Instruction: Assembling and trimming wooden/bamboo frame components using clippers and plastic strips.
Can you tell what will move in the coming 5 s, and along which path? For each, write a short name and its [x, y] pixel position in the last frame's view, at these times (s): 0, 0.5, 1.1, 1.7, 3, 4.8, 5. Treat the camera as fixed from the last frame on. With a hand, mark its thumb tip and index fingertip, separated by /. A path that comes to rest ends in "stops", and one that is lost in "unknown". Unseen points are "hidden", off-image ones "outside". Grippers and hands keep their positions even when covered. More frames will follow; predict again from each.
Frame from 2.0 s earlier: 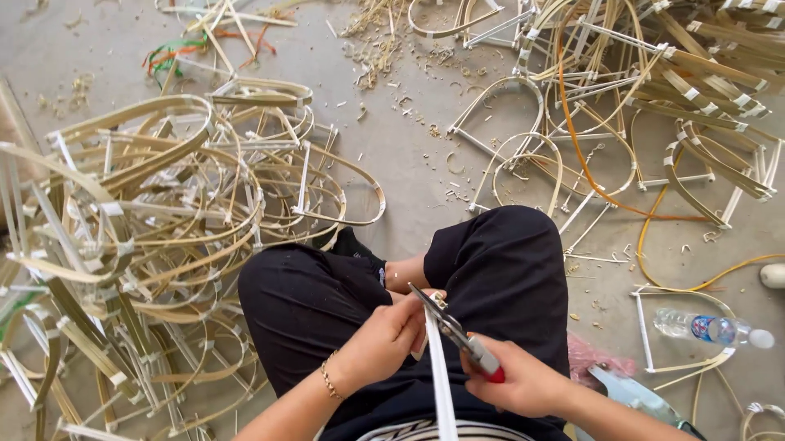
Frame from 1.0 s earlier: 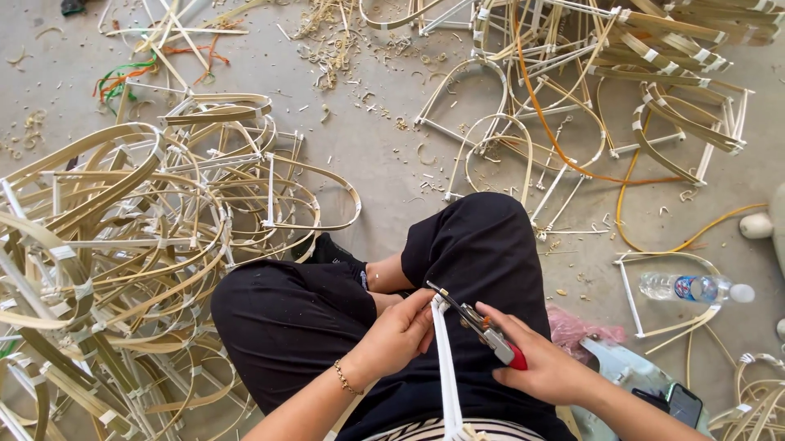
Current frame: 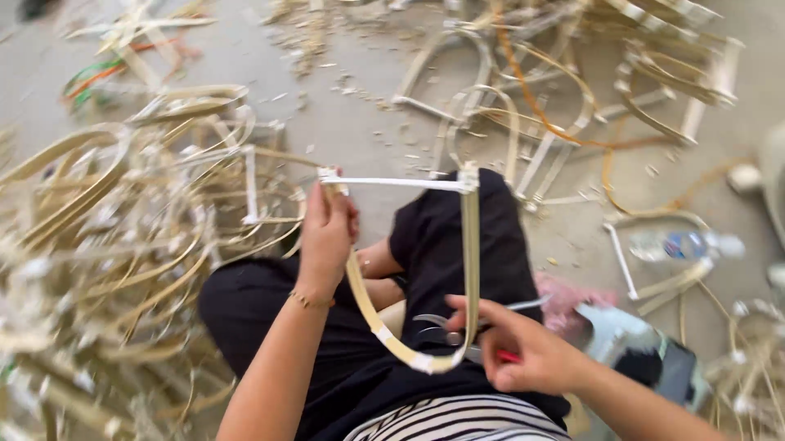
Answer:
red-handled pruning shears: [472, 343] [489, 344] stops
U-shaped bamboo frame with white crossbar: [405, 263] [477, 207] [388, 219] [445, 239] [479, 245] hidden hidden
green-handled scissors: hidden hidden [478, 224] [414, 230] [423, 238] hidden hidden
left hand: [343, 194]/[342, 173] [408, 230]/[407, 220] [385, 273]/[391, 262] [416, 272]/[421, 257] [412, 291]/[413, 255] unknown
right hand: [484, 379]/[455, 312] [537, 235]/[529, 213] [490, 289]/[497, 287] [422, 262]/[411, 229] [418, 239]/[414, 234] [503, 180]/[503, 180] [527, 144]/[520, 149]

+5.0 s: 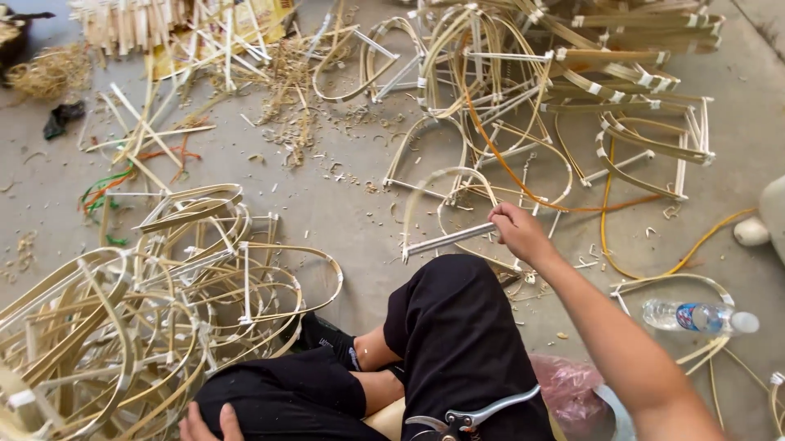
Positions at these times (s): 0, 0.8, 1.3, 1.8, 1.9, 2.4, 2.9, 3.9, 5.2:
U-shaped bamboo frame with white crossbar: [449, 216] [307, 379] [319, 417] [379, 394] [394, 402] [399, 402] [288, 404] outside outside
U-shaped bamboo frame with white crossbar: [488, 233] [488, 233] [488, 233] [488, 233] [488, 233] [488, 233] [488, 233] [319, 382] outside
left hand: [226, 407]/[193, 410] [289, 396]/[302, 373] [264, 395]/[275, 383] outside outside outside unknown
right hand: [496, 217]/[490, 222] outside/[383, 440] outside [445, 372]/[426, 353] [441, 373]/[423, 357] [438, 395]/[419, 367] [504, 278]/[505, 266] [454, 389]/[447, 385] outside/[384, 430]

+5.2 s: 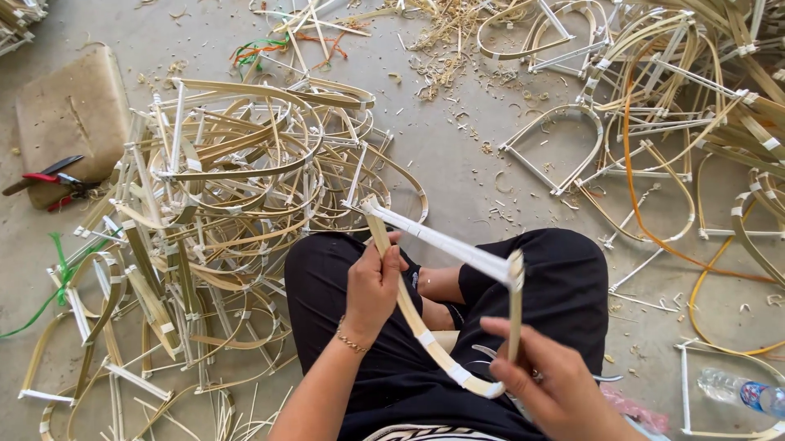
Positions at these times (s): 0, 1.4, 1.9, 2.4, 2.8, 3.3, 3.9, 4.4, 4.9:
U-shaped bamboo frame with white crossbar: [448, 294] hidden hidden hidden hidden [141, 155] stops
U-shaped bamboo frame with white crossbar: [644, 196] [644, 196] [644, 196] [590, 240] [573, 230] [445, 273] [487, 249] [446, 261] [480, 253]
right hand: [501, 362]/[493, 316] [578, 291]/[581, 286] [583, 243]/[586, 234] [619, 266]/[622, 264] [653, 290]/[617, 290] [534, 387]/[525, 365] [509, 346]/[518, 330] [462, 368]/[476, 352] [521, 331]/[524, 308]

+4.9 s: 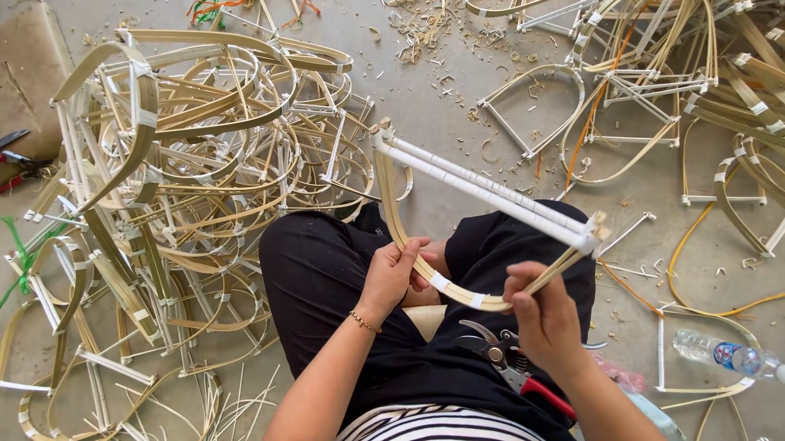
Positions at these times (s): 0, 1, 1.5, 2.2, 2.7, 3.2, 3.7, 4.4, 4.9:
red-handled pruning shears: [515, 365] [515, 365] [515, 365] [515, 365] [515, 365] [515, 365] [549, 380] [526, 338] [527, 360]
U-shaped bamboo frame with white crossbar: [472, 220] [467, 222] [492, 251] [464, 274] [449, 294] [438, 279] [344, 315] [492, 367] [534, 377]
left hand: [414, 243]/[429, 244] [403, 243]/[411, 236] [407, 261]/[401, 229] [386, 233]/[386, 224] [384, 233]/[389, 211] [371, 214]/[384, 231] [400, 246]/[413, 259] [455, 311]/[464, 311] [482, 317]/[489, 314]
right hand: [515, 293]/[517, 271] [505, 306]/[504, 294] [538, 246]/[533, 222] [517, 289]/[518, 255] [490, 340]/[509, 294] [495, 351]/[513, 290] [584, 415]/[566, 372] [531, 398]/[519, 351] [541, 420]/[521, 337]

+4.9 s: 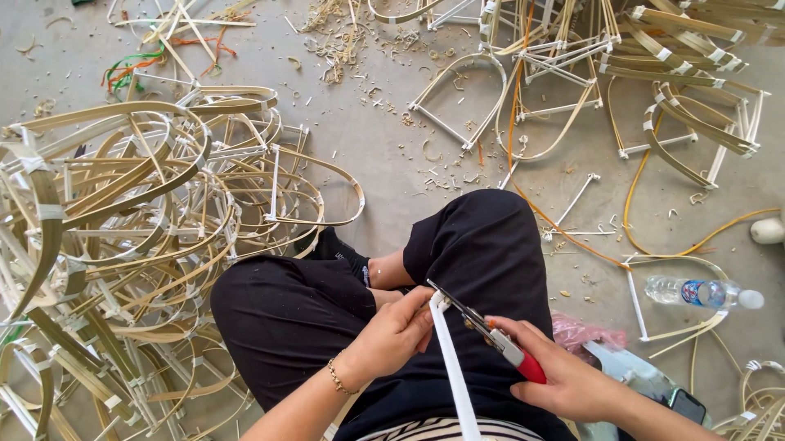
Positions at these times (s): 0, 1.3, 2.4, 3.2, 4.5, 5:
red-handled pruning shears: [497, 339] [442, 271] [477, 327] [490, 319] [481, 346] [481, 346]
U-shaped bamboo frame with white crossbar: [454, 370] [354, 365] [428, 362] [455, 361] [128, 137] [128, 137]
left hand: [437, 310]/[446, 305] [401, 293]/[412, 292] [419, 293]/[431, 283] [445, 292]/[454, 292] [225, 255]/[173, 231] unknown
right hand: [517, 396]/[485, 318] [455, 320]/[444, 266] [501, 382]/[474, 300] [501, 363]/[492, 305] [492, 252]/[479, 235] [469, 167]/[475, 149]

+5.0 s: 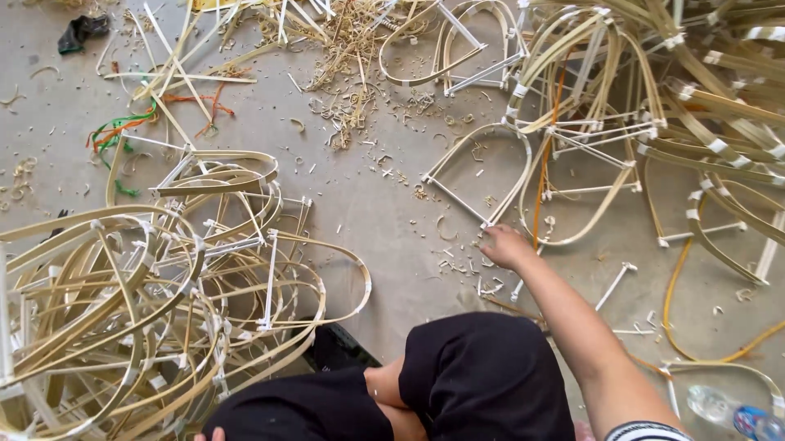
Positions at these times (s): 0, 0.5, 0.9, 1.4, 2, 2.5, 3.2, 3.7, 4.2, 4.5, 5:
U-shaped bamboo frame with white crossbar: [481, 175] [435, 221] [448, 385] [352, 391] outside outside outside outside outside outside outside
right hand: [482, 247]/[487, 225] [477, 243]/[481, 233] outside/[587, 387] outside [499, 432]/[488, 379] outside outside outside outside outside outside

